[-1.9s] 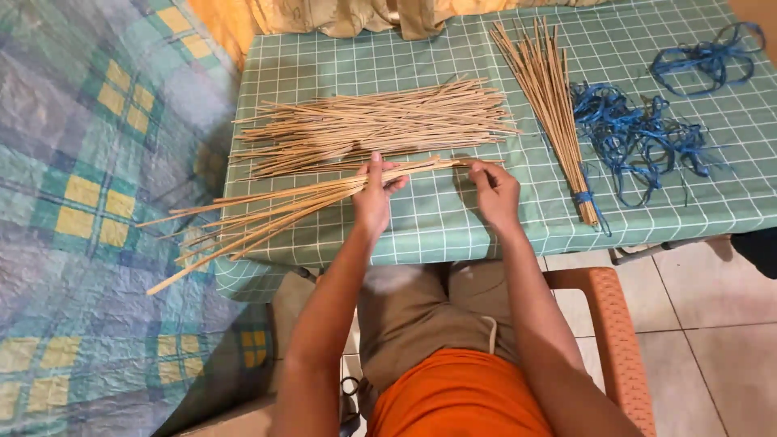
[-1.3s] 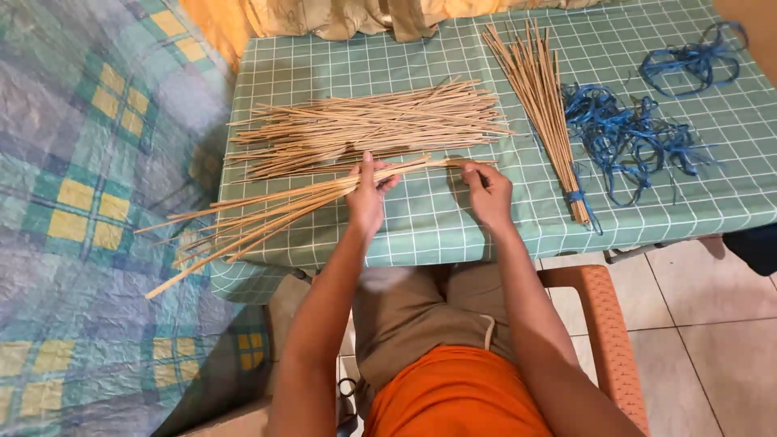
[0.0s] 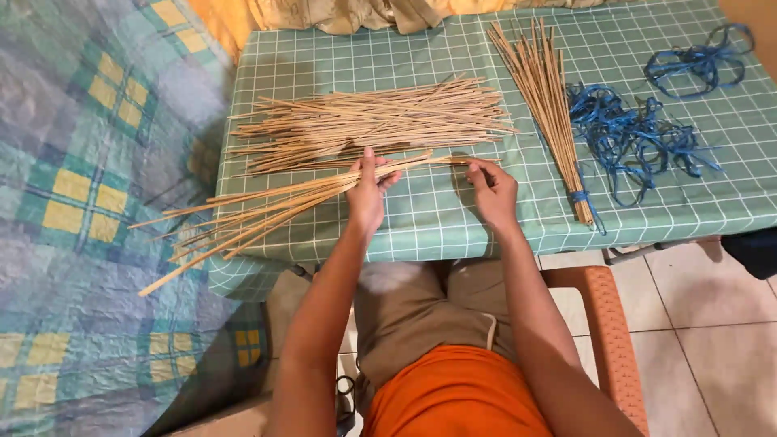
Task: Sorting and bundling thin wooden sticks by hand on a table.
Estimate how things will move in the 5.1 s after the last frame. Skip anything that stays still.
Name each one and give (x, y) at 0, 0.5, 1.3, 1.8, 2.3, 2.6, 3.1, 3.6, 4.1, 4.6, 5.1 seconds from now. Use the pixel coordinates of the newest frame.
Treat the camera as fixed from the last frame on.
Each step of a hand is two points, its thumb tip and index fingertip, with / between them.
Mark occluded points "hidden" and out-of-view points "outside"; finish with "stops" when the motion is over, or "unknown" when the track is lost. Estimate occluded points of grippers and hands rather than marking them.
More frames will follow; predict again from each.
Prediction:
thin wooden stick: hidden hidden hidden hidden hidden hidden hidden hidden hidden (382, 124) (393, 110)
left hand: (366, 150)/(382, 163) (369, 150)/(383, 163) (370, 149)/(386, 162) (373, 151)/(388, 164) (376, 148)/(391, 162) (372, 146)/(389, 160) (371, 146)/(386, 160) (375, 149)/(390, 161) (371, 148)/(387, 160) (373, 151)/(386, 159) (392, 155)/(399, 147)
right hand: (475, 167)/(467, 161) (479, 165)/(477, 153) (487, 161)/(487, 147) (486, 162)/(485, 149) (485, 163)/(484, 149) (483, 162)/(483, 148) (482, 163)/(482, 148) (483, 163)/(483, 149) (497, 154)/(497, 137) (482, 137)/(483, 134) (524, 129)/(512, 127)

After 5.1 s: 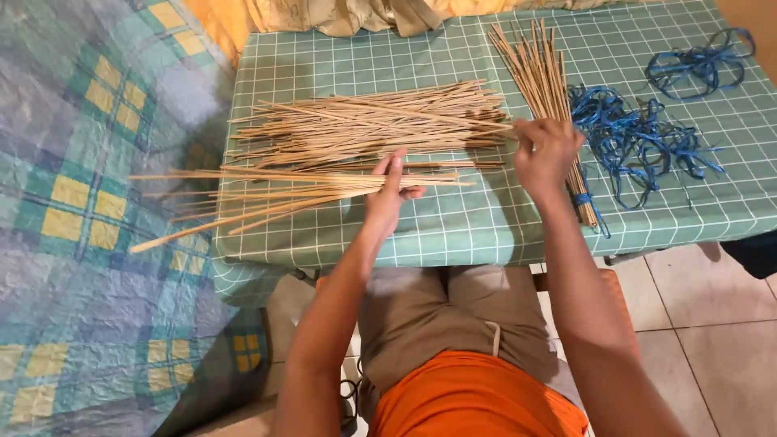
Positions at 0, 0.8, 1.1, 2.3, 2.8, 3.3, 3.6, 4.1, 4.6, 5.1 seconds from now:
thin wooden stick: (395, 114) (381, 125) (378, 124) hidden hidden hidden hidden hidden hidden hidden
left hand: (394, 160)/(401, 151) (396, 162)/(409, 173) (392, 159)/(406, 169) (383, 160)/(403, 172) (379, 160)/(398, 169) (375, 159)/(394, 169) (380, 163)/(397, 161) (383, 167)/(399, 172) stops
right hand: (526, 133)/(514, 131) (493, 151)/(489, 148) (491, 148)/(486, 145) (474, 162)/(475, 149) (479, 163)/(471, 139) (490, 158)/(484, 146) (512, 139)/(502, 135) (466, 160)/(473, 149) (471, 176)/(467, 163) (464, 184)/(454, 168)

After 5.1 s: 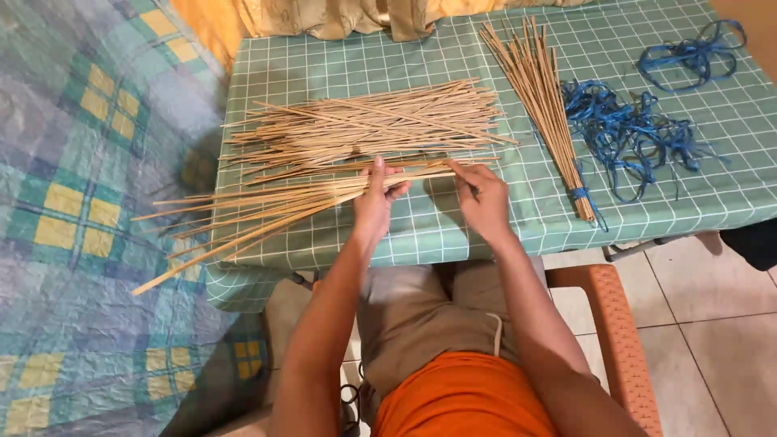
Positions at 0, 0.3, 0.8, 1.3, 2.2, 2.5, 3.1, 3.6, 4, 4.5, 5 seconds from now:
left hand: (376, 160)/(389, 172) (375, 162)/(387, 173) (384, 167)/(406, 177) (394, 171)/(394, 154) (392, 164)/(407, 161) (382, 163)/(401, 166) (406, 168)/(424, 180) (384, 162)/(405, 155) (368, 160)/(388, 157) (371, 159)/(394, 160) (379, 161)/(399, 158)
right hand: (460, 179)/(449, 163) (463, 180)/(459, 159) (435, 189)/(449, 159) (471, 140)/(474, 127) (449, 176)/(434, 173) (452, 167)/(452, 156) (432, 177)/(422, 171) (415, 181)/(421, 188) (464, 158)/(465, 151) (472, 163)/(467, 163) (496, 153)/(489, 152)

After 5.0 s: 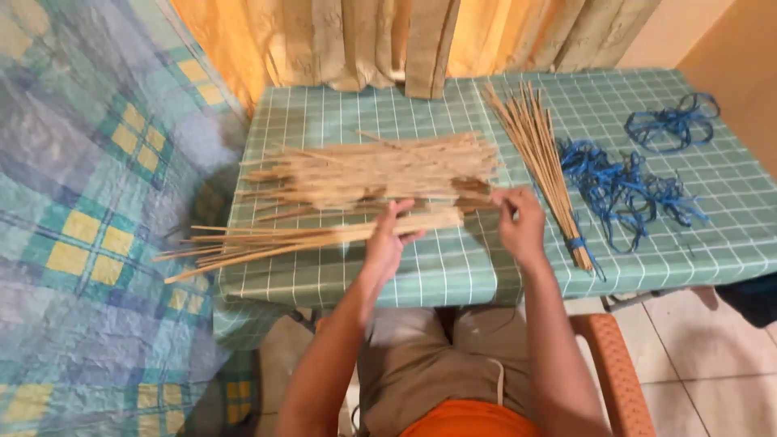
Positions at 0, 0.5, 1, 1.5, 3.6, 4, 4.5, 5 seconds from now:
untied bunch of thin wooden sticks: (321, 238) (317, 235) (321, 238) (317, 243) (311, 238) (311, 240) (309, 238) (303, 232)
thin wooden stick: (388, 202) (359, 208) hidden hidden hidden hidden hidden hidden
thin wooden stick: (437, 164) (437, 164) (437, 164) (437, 164) (437, 164) (433, 159) (393, 167) (329, 216)
left hand: (390, 203)/(408, 201) (412, 217)/(418, 204) (384, 206)/(409, 218) (379, 205)/(405, 212) (378, 201)/(398, 211) (374, 201)/(395, 210) (388, 199)/(401, 195) (405, 208)/(418, 211)
right hand: (500, 200)/(493, 199) (479, 224)/(469, 223) (482, 216)/(487, 196) (480, 225)/(485, 196) outside/(62, 348) (492, 184)/(491, 175) (499, 175)/(492, 171) (454, 220)/(441, 219)

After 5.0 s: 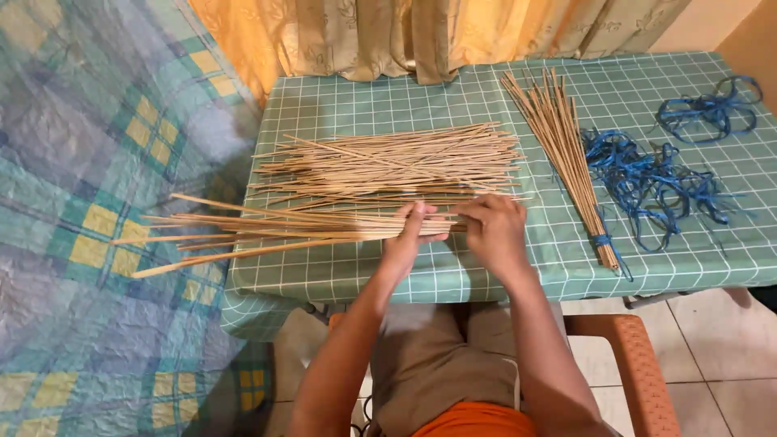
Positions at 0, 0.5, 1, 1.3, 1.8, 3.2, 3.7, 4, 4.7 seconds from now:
untied bunch of thin wooden sticks: (313, 228) (319, 240) (317, 244) (316, 243) (321, 239) (317, 240) (327, 231) (330, 236) (327, 239)
thin wooden stick: hidden hidden hidden hidden (393, 215) (450, 220) stops
thin wooden stick: hidden hidden hidden hidden hidden hidden (404, 213) (382, 217) hidden
left hand: (418, 204)/(432, 207) (412, 201)/(423, 212) (406, 200)/(420, 210) (400, 198)/(412, 207) (407, 202)/(418, 212) (400, 200)/(402, 201) (409, 203)/(411, 206) stops
right hand: (470, 216)/(456, 215) (493, 215)/(479, 187) (487, 212)/(476, 184) (498, 230)/(472, 211) (498, 219)/(491, 214) (502, 203)/(510, 183) (518, 194)/(526, 189) (496, 203)/(510, 184) (483, 204)/(511, 196)

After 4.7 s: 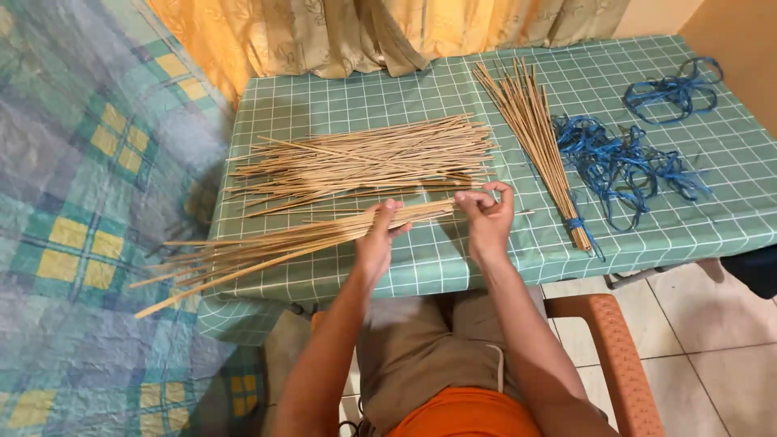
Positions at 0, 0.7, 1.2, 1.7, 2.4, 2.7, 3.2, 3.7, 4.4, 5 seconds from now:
untied bunch of thin wooden sticks: (306, 238) (311, 239) (315, 243) (339, 235) (311, 235) (317, 233) (309, 232) (298, 237) stops
thin wooden stick: (415, 211) (415, 211) (415, 211) (415, 211) (400, 210) (396, 209) (353, 204) hidden hidden hidden
left hand: (389, 201)/(391, 205) (389, 201)/(392, 206) (403, 209)/(407, 214) (406, 210)/(407, 190) (385, 211)/(391, 185) (385, 211)/(393, 190) (414, 212)/(422, 202) (382, 199)/(394, 201) (377, 202)/(385, 187) (378, 201)/(388, 188)
right hand: (459, 195)/(485, 185) (461, 192)/(454, 188) (451, 199)/(426, 193) (447, 199)/(429, 212) (477, 222)/(472, 208) (482, 204)/(480, 206) (474, 216)/(460, 216) (467, 201)/(481, 180) (489, 189)/(485, 187) (482, 187)/(497, 186)

